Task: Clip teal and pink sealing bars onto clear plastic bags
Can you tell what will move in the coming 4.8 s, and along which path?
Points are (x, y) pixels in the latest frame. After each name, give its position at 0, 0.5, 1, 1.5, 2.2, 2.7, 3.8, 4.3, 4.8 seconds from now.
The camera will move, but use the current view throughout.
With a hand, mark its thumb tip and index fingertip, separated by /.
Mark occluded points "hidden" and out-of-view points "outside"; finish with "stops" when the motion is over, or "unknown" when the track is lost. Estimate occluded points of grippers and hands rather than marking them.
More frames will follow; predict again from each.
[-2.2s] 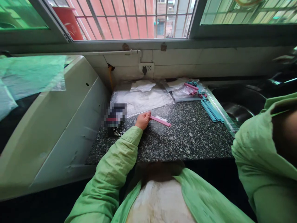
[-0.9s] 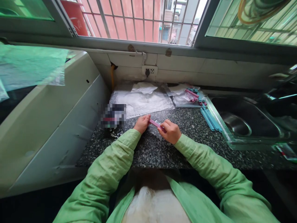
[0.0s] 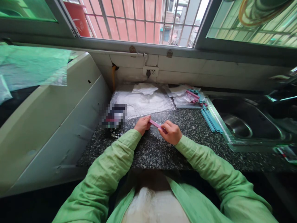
pink sealing clip: (157, 126) (157, 125) (158, 122) (158, 123) (159, 120) (160, 121) (163, 120) stops
left hand: (153, 113)/(150, 122) (152, 113)/(150, 122) (157, 125)/(157, 123) (157, 123)/(157, 124) (156, 122)/(155, 121) (154, 119)/(152, 120) (150, 116)/(148, 115) stops
right hand: (159, 128)/(161, 130) (160, 127)/(161, 128) (161, 126)/(162, 126) (161, 126)/(162, 126) (163, 125)/(164, 123) (168, 122)/(169, 122) (171, 121)/(172, 121) (171, 121)/(171, 120) (165, 123)/(166, 119)

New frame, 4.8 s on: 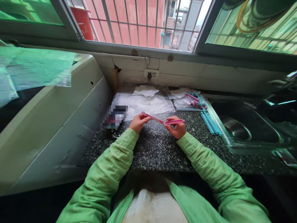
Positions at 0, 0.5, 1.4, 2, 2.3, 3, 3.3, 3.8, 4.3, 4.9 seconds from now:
pink sealing clip: (164, 122) (164, 124) (166, 116) (164, 118) (164, 118) (164, 117) (163, 122) (163, 124) (163, 124) (164, 126)
small clear plastic bag: (155, 125) (154, 125) (150, 92) (149, 91) (149, 91) (146, 91) stops
left hand: (152, 117)/(150, 117) (154, 119)/(151, 119) (148, 92)/(146, 93) (144, 88)/(144, 88) (143, 88)/(142, 87) (150, 108)/(149, 112) (150, 112)/(148, 118) (148, 114)/(145, 119) (147, 113)/(144, 119) (152, 116)/(148, 122)
right hand: (165, 125)/(167, 120) (163, 126)/(163, 124) (168, 118)/(168, 118) (167, 120)/(167, 120) (167, 120)/(167, 120) (167, 120)/(167, 119) (166, 124)/(165, 123) (165, 126)/(165, 126) (170, 125)/(171, 123) (171, 127)/(169, 125)

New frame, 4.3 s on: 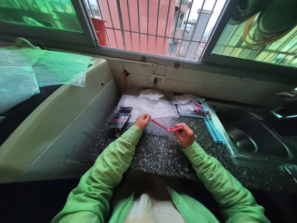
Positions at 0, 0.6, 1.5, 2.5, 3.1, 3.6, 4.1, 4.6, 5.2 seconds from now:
left hand: (151, 116)/(148, 121) (156, 119)/(152, 125) (159, 123)/(155, 128) (159, 123)/(155, 129) (160, 124)/(156, 129) (160, 123)/(156, 129) (163, 126)/(158, 130) stops
right hand: (174, 129)/(174, 127) (174, 131)/(172, 129) (169, 134)/(167, 130) (166, 135)/(165, 132) (166, 135)/(165, 133) (166, 135)/(165, 134) (168, 132)/(167, 131) (166, 133)/(166, 131) (165, 134)/(165, 132)

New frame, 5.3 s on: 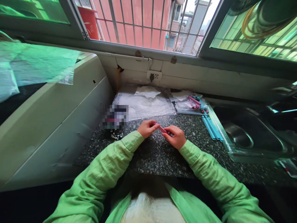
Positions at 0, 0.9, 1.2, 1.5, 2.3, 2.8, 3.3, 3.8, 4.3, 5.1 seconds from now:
pink sealing clip: (162, 129) (161, 128) (161, 128) (161, 128) (161, 128) (162, 127) (181, 127) (203, 126) stops
left hand: (160, 125)/(156, 128) (159, 124)/(157, 126) (159, 125)/(157, 126) (159, 125)/(157, 126) (160, 124)/(156, 127) (159, 121)/(156, 126) (178, 121)/(175, 124) (201, 119)/(197, 119) (203, 119)/(198, 118) (198, 109)/(195, 108)
right hand: (162, 133)/(163, 130) (164, 131)/(164, 132) (165, 131)/(164, 132) (164, 131)/(164, 132) (164, 130)/(164, 131) (165, 132)/(165, 129) (184, 131)/(186, 132) (205, 129)/(205, 130) (205, 130)/(206, 131) (208, 115)/(209, 117)

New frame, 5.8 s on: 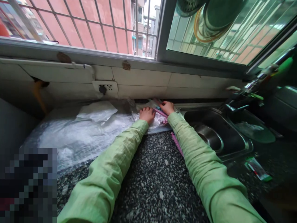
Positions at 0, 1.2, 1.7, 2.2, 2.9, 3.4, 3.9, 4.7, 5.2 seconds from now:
pink sealing clip: (161, 113) (149, 108) (144, 115) (126, 136) (78, 192) (107, 170) (108, 172) (112, 176) (119, 165)
clear plastic bag: (155, 119) (150, 125) (144, 135) (124, 161) outside (99, 193) (101, 194) (107, 195) (109, 185)
left hand: (155, 113)/(153, 111) (143, 107)/(139, 105) (140, 113)/(137, 113) (121, 133)/(118, 133) (64, 204)/(57, 198) (99, 173)/(98, 174) (104, 177)/(103, 175) (108, 181)/(103, 183) (115, 187)/(115, 178)
right hand: (159, 104)/(160, 104) (156, 113)/(156, 111) (152, 124)/(153, 121) (135, 150)/(136, 146) (93, 220)/(94, 212) (118, 183)/(119, 178) (113, 185)/(113, 177) (111, 184)/(116, 178) (121, 175)/(123, 173)

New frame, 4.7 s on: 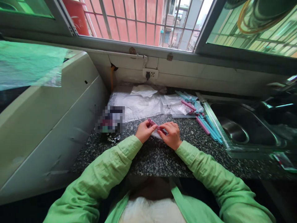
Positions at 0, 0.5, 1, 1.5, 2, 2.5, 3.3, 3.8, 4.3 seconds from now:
clear plastic bag: (156, 133) (157, 130) (152, 136) (151, 136) (150, 138) (151, 139) stops
left hand: (158, 125)/(154, 127) (160, 131)/(158, 129) (157, 131)/(153, 130) (148, 115)/(148, 125) (151, 117)/(149, 127) stops
right hand: (158, 130)/(159, 128) (163, 126)/(164, 126) (163, 128)/(163, 128) (160, 130)/(161, 130) (158, 131)/(160, 130) stops

